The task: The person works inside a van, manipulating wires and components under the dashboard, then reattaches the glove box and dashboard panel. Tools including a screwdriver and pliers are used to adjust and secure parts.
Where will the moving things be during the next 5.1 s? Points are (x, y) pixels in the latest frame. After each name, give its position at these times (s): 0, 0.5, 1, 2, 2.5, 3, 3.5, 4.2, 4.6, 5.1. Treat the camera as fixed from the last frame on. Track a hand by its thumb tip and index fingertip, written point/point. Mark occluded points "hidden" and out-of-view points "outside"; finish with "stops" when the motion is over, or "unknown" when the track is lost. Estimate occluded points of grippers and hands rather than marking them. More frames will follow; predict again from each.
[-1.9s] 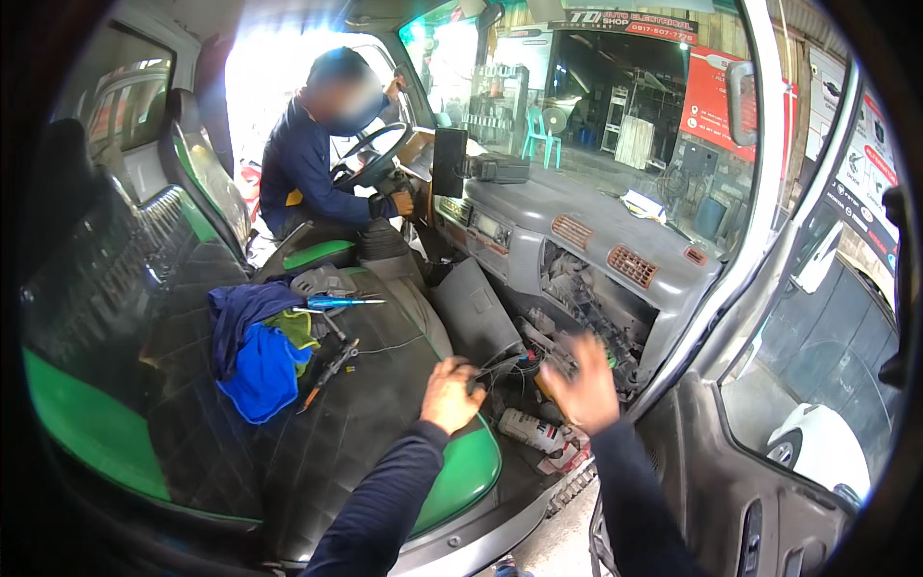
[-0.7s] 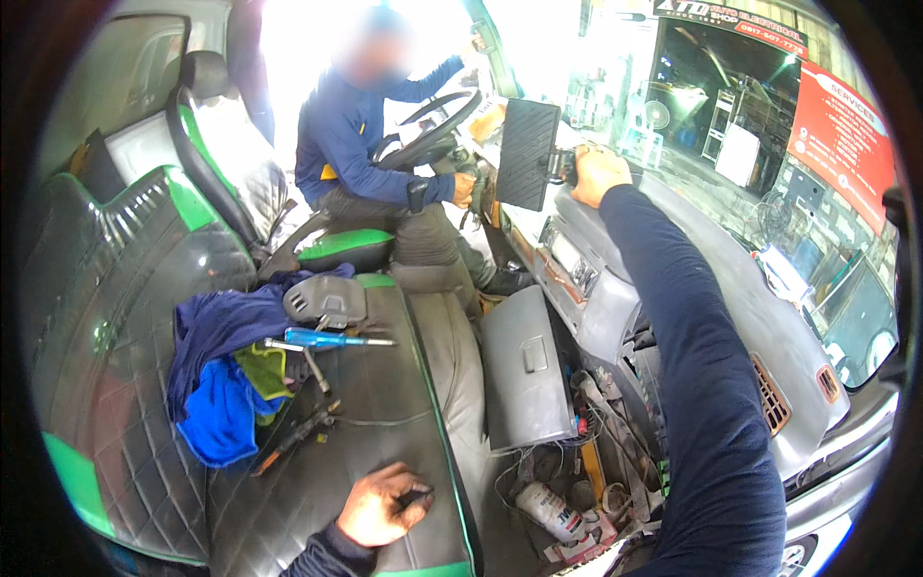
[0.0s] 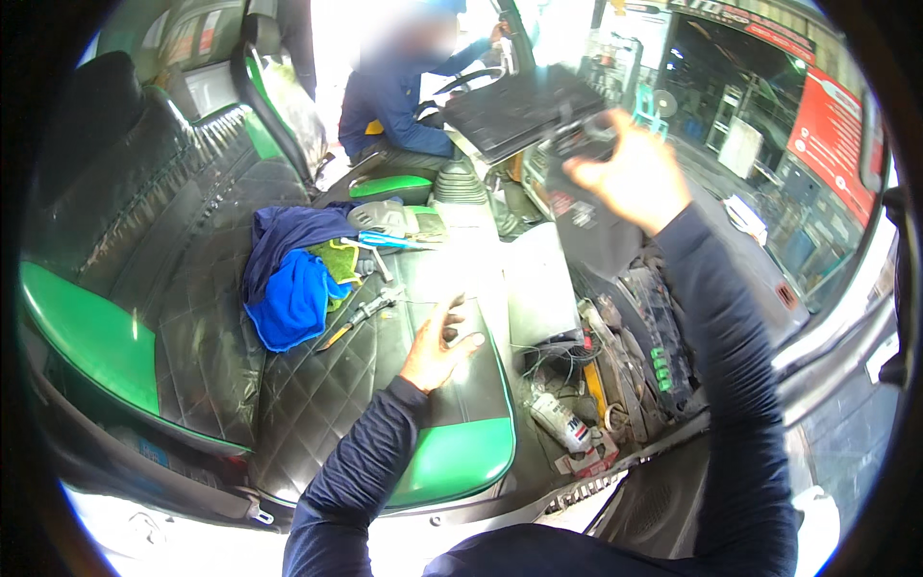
black LED work light with battery: (562, 156) (421, 303) (416, 324) (280, 359) (289, 359) (270, 338) stops
fuse box with green relays: (649, 332) (649, 332) (649, 332) (649, 332) (649, 332) (649, 332) (655, 331) (673, 314) stops
left hand: (481, 343)/(461, 292) (361, 318)/(417, 298) (358, 318)/(367, 312) (267, 402)/(267, 386) (337, 404)/(289, 366) (547, 396)/(539, 363) (644, 291)/(639, 306) (664, 293)/(665, 297) (672, 297)/(670, 307) (670, 300)/(664, 313)
right hand: (576, 166)/(600, 124) (418, 398)/(453, 326) (380, 423)/(435, 343) (379, 422)/(377, 381) (383, 413)/(382, 387) (582, 351)/(588, 340) (657, 388)/(689, 355) (702, 375)/(706, 331) (707, 359)/(719, 333) (686, 368)/(693, 334)

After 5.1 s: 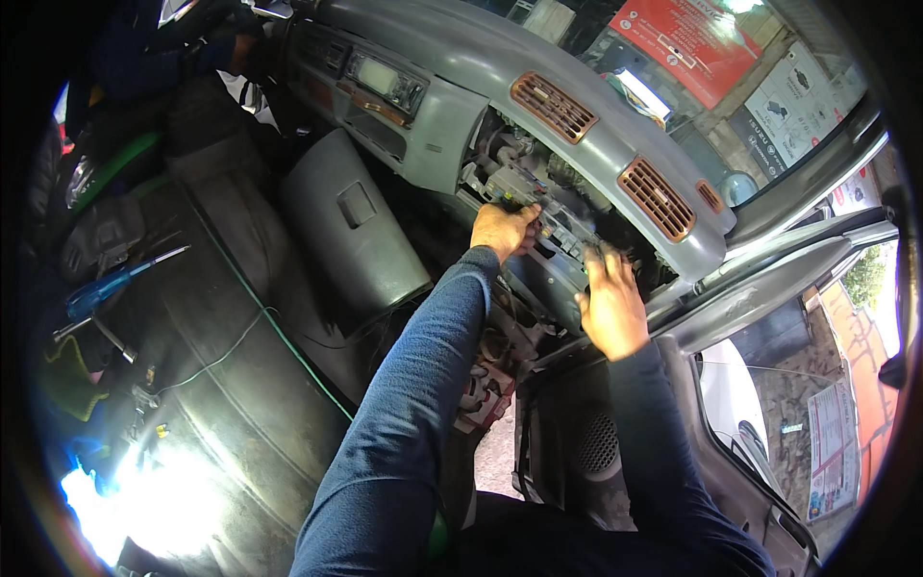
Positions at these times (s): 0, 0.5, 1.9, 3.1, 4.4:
fuse box with green relays: (557, 231) (556, 235) (553, 224) (552, 228) (527, 210)
left hand: (540, 206)/(530, 221) (506, 186)/(498, 209) (523, 183)/(505, 196) (519, 184)/(517, 203) (513, 184)/(502, 210)
right hand: (589, 295)/(591, 252) (727, 169)/(730, 163) (677, 164)/(682, 165) (678, 172)/(680, 173) (509, 139)/(527, 131)

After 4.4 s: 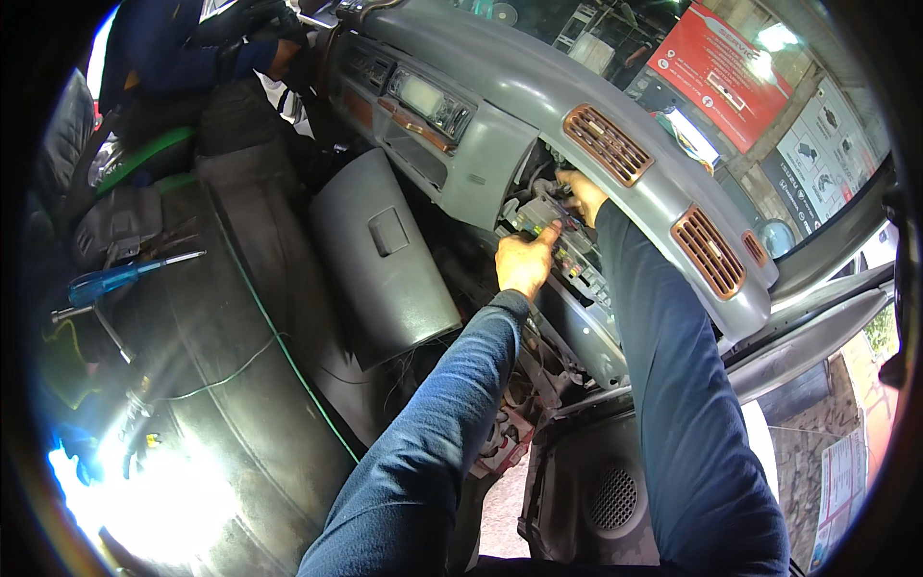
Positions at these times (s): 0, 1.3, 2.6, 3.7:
fuse box with green relays: (567, 252) (579, 267) (593, 286) (593, 286)
left hand: (553, 224)/(540, 250) (507, 212)/(510, 246) (407, 472)/(387, 443) (377, 489)/(359, 477)
right hand: (552, 176)/(569, 169) (725, 339)/(743, 305) (708, 217)/(711, 211) (707, 213)/(706, 210)

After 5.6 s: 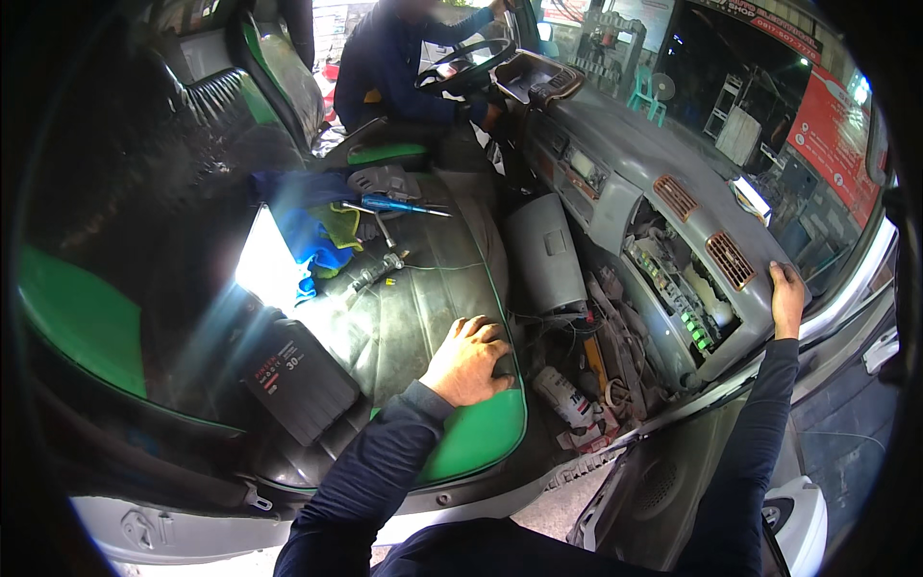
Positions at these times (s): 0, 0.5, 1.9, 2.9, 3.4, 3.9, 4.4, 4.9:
blue-handled screwdriver: (397, 205) (397, 205) (397, 205) (397, 205) (395, 215) (387, 208) (391, 337) (369, 359)
yellow-handled pliers: hidden hidden hidden hidden hidden (374, 224) (339, 311) (341, 318)
gray plastic cover: (384, 183) (384, 183) (384, 183) (403, 185) (417, 181) (425, 204) stops
left hand: (508, 382)/(506, 348) (507, 383)/(505, 349) (456, 300)/(452, 293) (461, 302)/(453, 297) (463, 303)/(455, 300) (465, 301)/(457, 296) (508, 354)/(518, 321) (457, 314)/(440, 303)
right hand: (776, 260)/(776, 269) (770, 263)/(775, 266) (560, 268)/(564, 248) (440, 217)/(432, 193) (438, 204)/(440, 204) (441, 217)/(436, 208) (455, 328)/(434, 299) (467, 339)/(466, 317)

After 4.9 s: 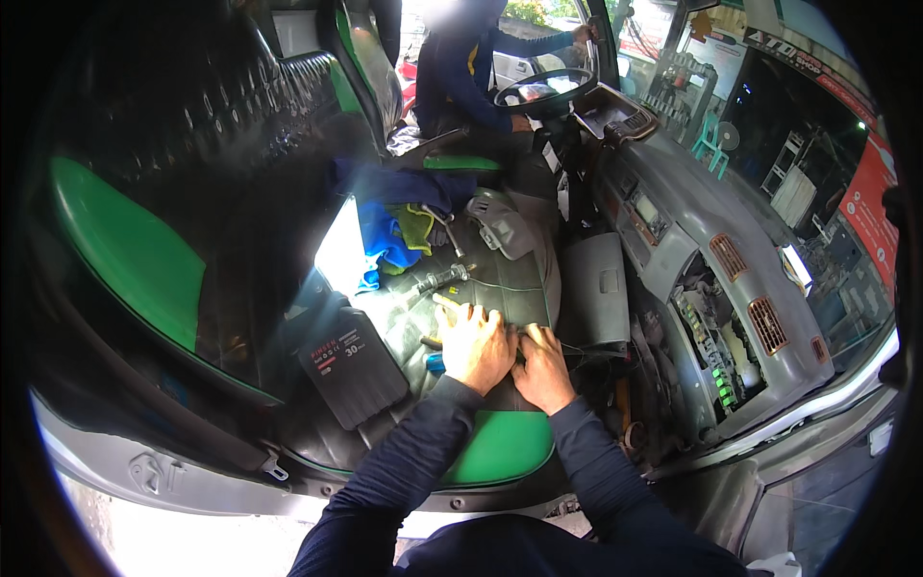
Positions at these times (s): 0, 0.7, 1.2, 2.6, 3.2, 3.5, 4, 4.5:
blue-handled screwdriver: (440, 361) (492, 345) (450, 331) (446, 337) stops
yellow-handled pliers: (443, 322) (464, 340) (449, 353) stops
left hand: (510, 332)/(495, 318) (490, 312)/(473, 314) (509, 332)/(490, 326) (530, 349)/(519, 344) stops

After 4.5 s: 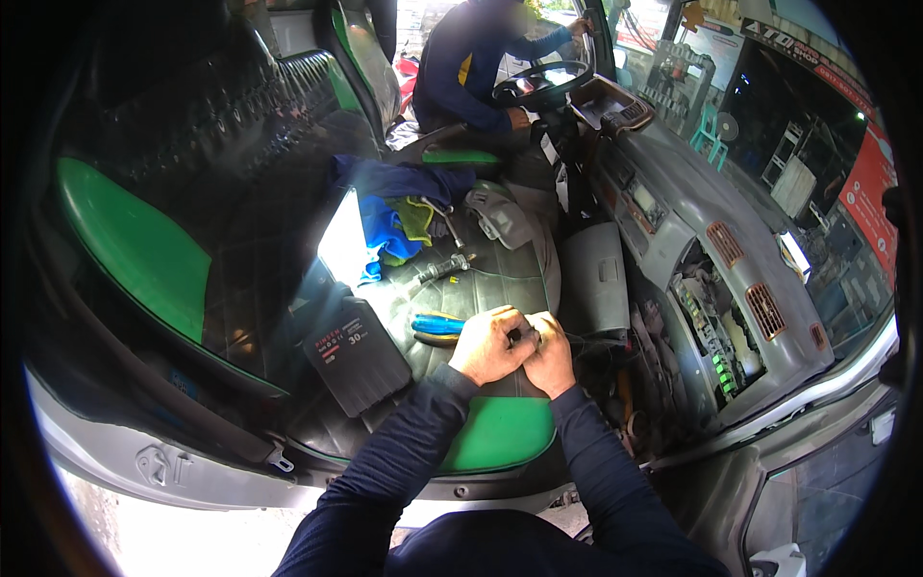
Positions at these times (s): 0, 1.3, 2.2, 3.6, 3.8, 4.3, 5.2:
left hand: (533, 336)/(522, 333) (531, 334)/(520, 332) (504, 323)/(489, 318) (505, 324)/(491, 320) (504, 322)/(491, 318) (512, 339)/(505, 327) (498, 328)/(515, 309)

